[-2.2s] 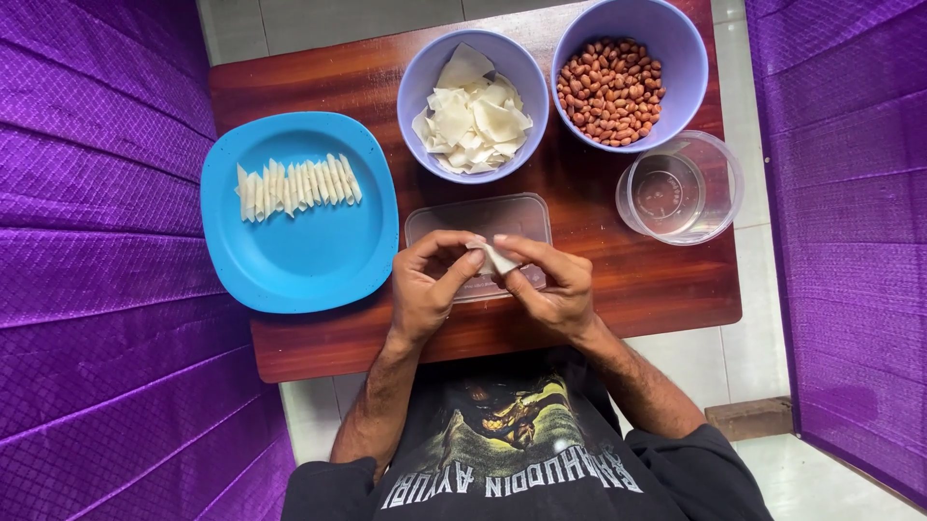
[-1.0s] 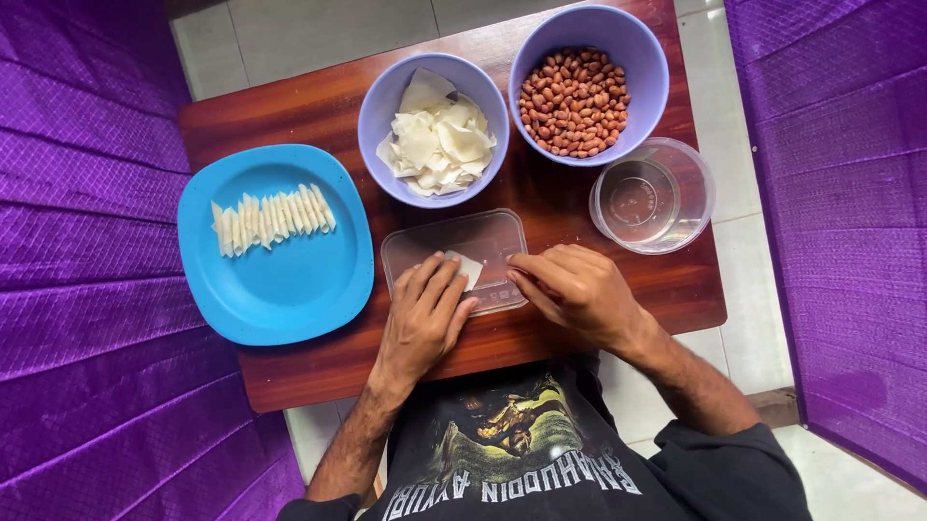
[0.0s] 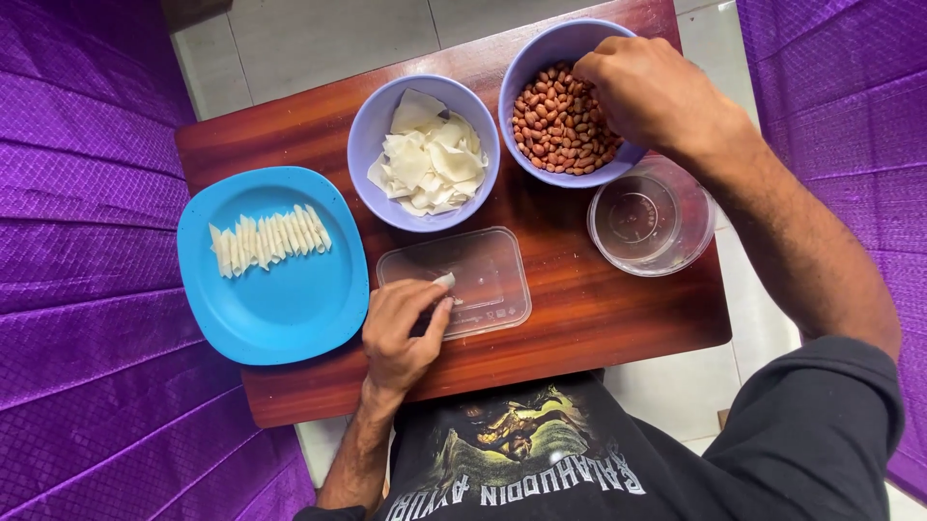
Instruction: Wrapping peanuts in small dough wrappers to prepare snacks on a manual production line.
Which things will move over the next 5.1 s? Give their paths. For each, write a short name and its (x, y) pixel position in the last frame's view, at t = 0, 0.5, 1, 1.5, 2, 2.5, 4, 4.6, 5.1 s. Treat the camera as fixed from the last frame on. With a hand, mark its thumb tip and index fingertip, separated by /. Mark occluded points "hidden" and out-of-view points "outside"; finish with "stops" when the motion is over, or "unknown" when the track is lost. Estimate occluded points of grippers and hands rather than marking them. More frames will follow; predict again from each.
small white dough wrapper: (446, 285) (461, 301) (474, 297) (457, 304) stops
left hand: (440, 295)/(441, 286) (482, 319)/(472, 295) (483, 302)/(484, 299) (527, 175)/(522, 158) (551, 103)/(559, 98) (556, 121)/(559, 106) (586, 102)/(589, 93) (595, 108)/(587, 118) (537, 232)/(527, 226)
right hand: (613, 94)/(590, 84) (593, 135)/(585, 127) (560, 130)/(541, 105) (601, 109)/(586, 109) (630, 101)/(592, 86) (627, 102)/(594, 77) (601, 86)/(589, 74) (599, 103)/(600, 97) (592, 118)/(603, 114)

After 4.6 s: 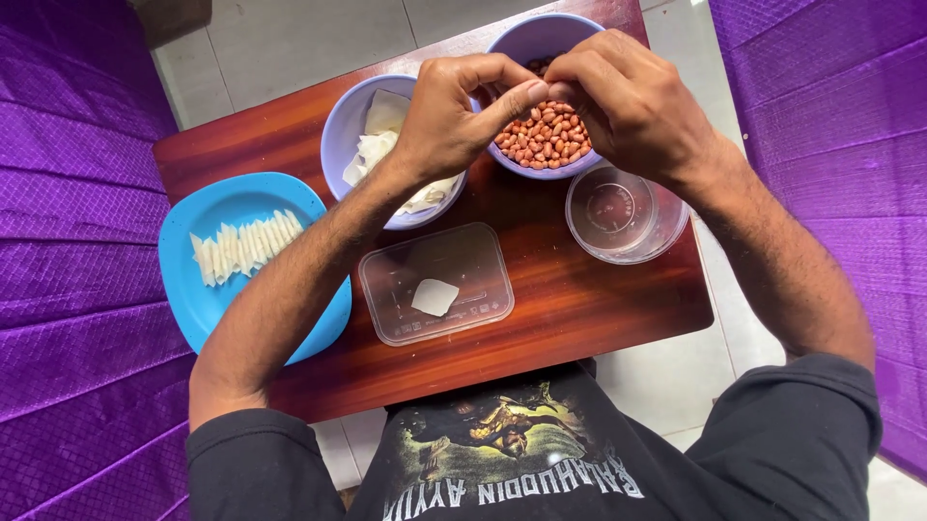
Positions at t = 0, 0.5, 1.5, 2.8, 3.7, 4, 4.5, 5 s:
small white dough wrapper: (435, 297) (435, 297) (415, 296) (415, 285) stops
left hand: (548, 88)/(543, 100) (498, 213)/(489, 208) (422, 318)/(414, 313) (420, 311)/(415, 305) stops
right hand: (554, 84)/(555, 78) (557, 103)/(567, 100) (434, 304)/(424, 298) (426, 299)/(428, 293) (434, 301)/(429, 297) (427, 298)/(430, 298) stops

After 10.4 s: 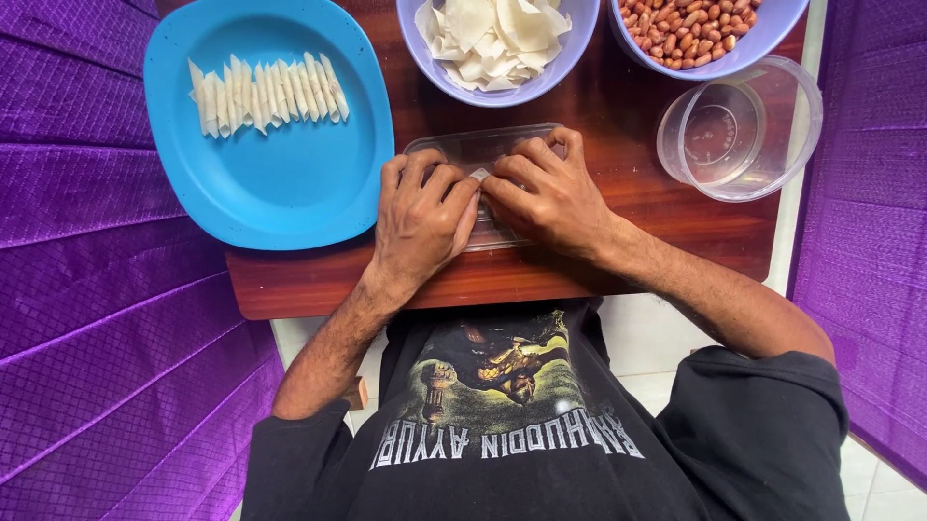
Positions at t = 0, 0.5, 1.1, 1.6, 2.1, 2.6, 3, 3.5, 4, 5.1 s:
small white dough wrapper: (479, 175) (480, 175) (481, 178) (480, 181) (493, 200) (498, 199) (507, 203) (518, 206) (518, 208) (492, 208)
left hand: (476, 185)/(471, 185) (476, 184)/(473, 182) (479, 179)/(473, 177) (492, 210)/(485, 192) (504, 208)/(504, 188) (504, 208)/(505, 204) (507, 211)/(514, 202) (516, 213)/(524, 202) (519, 213)/(524, 208) (498, 209)/(507, 205)
right hand: (492, 183)/(488, 181) (490, 178)/(491, 178) (489, 178)/(493, 177) (502, 180)/(504, 176) (520, 210)/(519, 200) (654, 151)/(733, 101) (641, 174)/(734, 106) (599, 198)/(609, 182) (560, 212)/(539, 212) (554, 197)/(541, 183)

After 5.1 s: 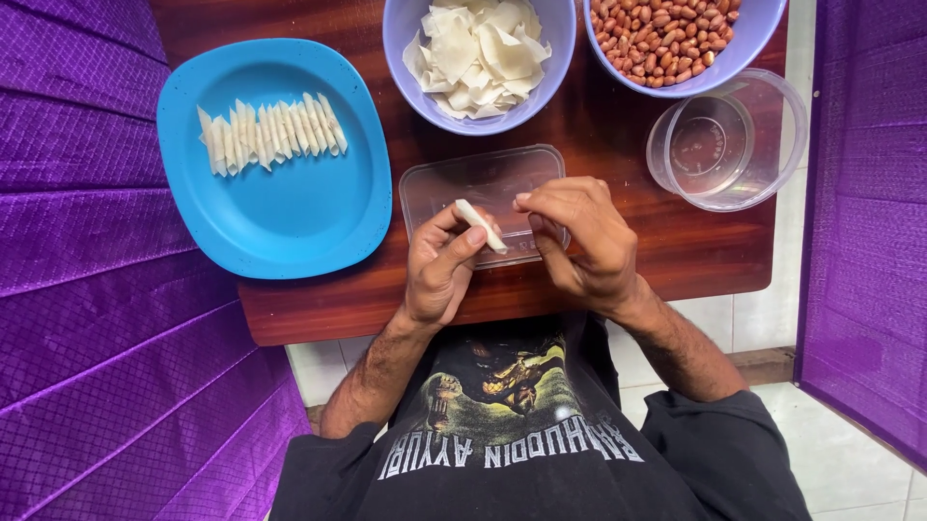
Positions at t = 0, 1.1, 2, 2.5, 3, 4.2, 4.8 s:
small white dough wrapper: (479, 226) (458, 231) (457, 247) (451, 237) (442, 233) (189, 148) (198, 140)
left hand: (484, 227)/(494, 223) (452, 239)/(468, 237) (482, 262)/(476, 232) (462, 248)/(450, 226) (453, 244)/(435, 229) (189, 185)/(169, 187) (210, 178)/(192, 175)
right hand: (535, 214)/(520, 201) (660, 135)/(668, 133) (473, 246)/(477, 184) (483, 207)/(479, 175) (447, 235)/(440, 194) (203, 141)/(171, 129) (218, 116)/(191, 111)

